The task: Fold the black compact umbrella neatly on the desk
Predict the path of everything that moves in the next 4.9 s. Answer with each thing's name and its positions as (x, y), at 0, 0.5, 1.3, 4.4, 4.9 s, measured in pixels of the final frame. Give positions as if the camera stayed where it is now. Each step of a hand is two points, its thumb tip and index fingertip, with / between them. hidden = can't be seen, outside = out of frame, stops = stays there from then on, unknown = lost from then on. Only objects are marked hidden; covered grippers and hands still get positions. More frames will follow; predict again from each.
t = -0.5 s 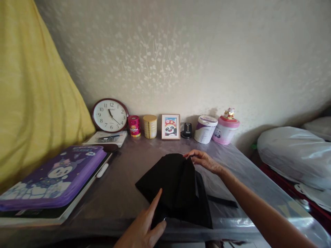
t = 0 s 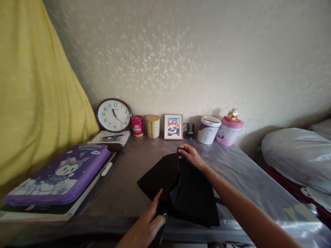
black compact umbrella: (176, 189) (174, 190) (175, 190) (186, 192) (188, 194)
right hand: (178, 151)/(180, 151) (172, 156)/(172, 156) (173, 156)/(172, 155) (205, 163)/(198, 156) (207, 176)/(196, 172)

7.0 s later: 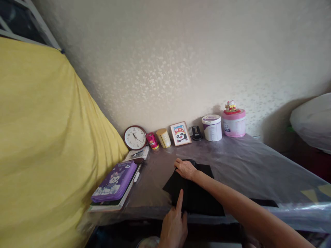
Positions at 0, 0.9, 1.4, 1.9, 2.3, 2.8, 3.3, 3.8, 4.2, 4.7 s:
left hand: (183, 212)/(180, 191) (184, 212)/(177, 191) (183, 211)/(176, 191) (182, 209)/(175, 190) (182, 208)/(175, 190) (182, 207)/(174, 190) (183, 209)/(177, 195) (183, 210)/(176, 195) (184, 211)/(172, 190) (183, 210)/(177, 191)
right hand: (176, 169)/(175, 168) (183, 160)/(183, 162) (202, 158)/(197, 159) (207, 167)/(196, 161) (204, 169)/(197, 168) (193, 165)/(191, 164) (180, 164)/(179, 164) (178, 168)/(176, 168) (178, 169)/(176, 169) (177, 167)/(174, 163)

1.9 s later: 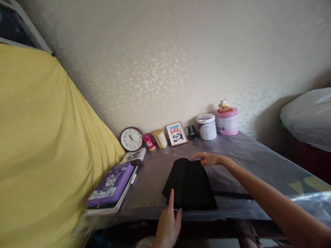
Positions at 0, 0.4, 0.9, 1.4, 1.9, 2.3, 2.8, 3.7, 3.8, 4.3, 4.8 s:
right hand: (202, 165)/(191, 160) (198, 167)/(192, 166) (187, 164)/(186, 163) (175, 163)/(174, 163) (174, 167)/(172, 167) (174, 168)/(172, 168) (172, 166)/(170, 163) (192, 157)/(190, 159) (197, 160)/(194, 161) (201, 168)/(194, 164) (202, 170)/(194, 169)

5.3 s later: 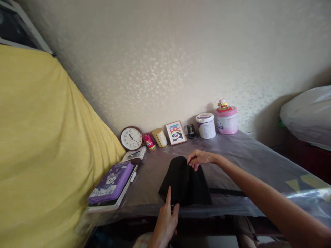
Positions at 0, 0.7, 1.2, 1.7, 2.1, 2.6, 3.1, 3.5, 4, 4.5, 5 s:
right hand: (190, 166)/(188, 165) (174, 164)/(172, 165) (174, 171)/(170, 166) (171, 195)/(167, 182) (171, 201)/(165, 187) (173, 168)/(171, 166) (184, 161)/(177, 161) (196, 158)/(195, 162) (195, 160)/(195, 163) (192, 161)/(194, 165) (193, 161)/(190, 161)

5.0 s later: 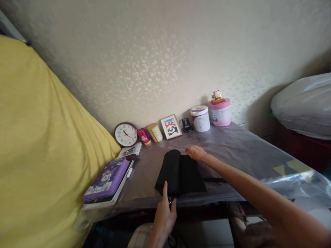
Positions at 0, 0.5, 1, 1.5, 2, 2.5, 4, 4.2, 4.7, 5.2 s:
right hand: (188, 153)/(185, 153) (190, 169)/(186, 174) (194, 160)/(196, 163) (187, 160)/(189, 161) (176, 155)/(176, 151) (169, 159)/(170, 150) (183, 150)/(179, 150) (186, 151)/(186, 154) (185, 151)/(187, 155) (185, 155)/(187, 159)

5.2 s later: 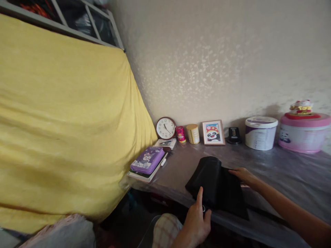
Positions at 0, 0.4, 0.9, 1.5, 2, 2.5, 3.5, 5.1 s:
left hand: (209, 211)/(200, 188) (206, 203)/(194, 187) (206, 205)/(196, 186) (207, 210)/(199, 189) (207, 209)/(195, 184) (209, 211)/(201, 188) (210, 209)/(198, 188) unknown
right hand: (227, 170)/(228, 175) (227, 168)/(228, 173) (224, 167)/(225, 171) (212, 164)/(212, 164) (208, 175)/(205, 171) (209, 177)/(204, 177) (223, 176)/(220, 176) (213, 173)/(226, 174)

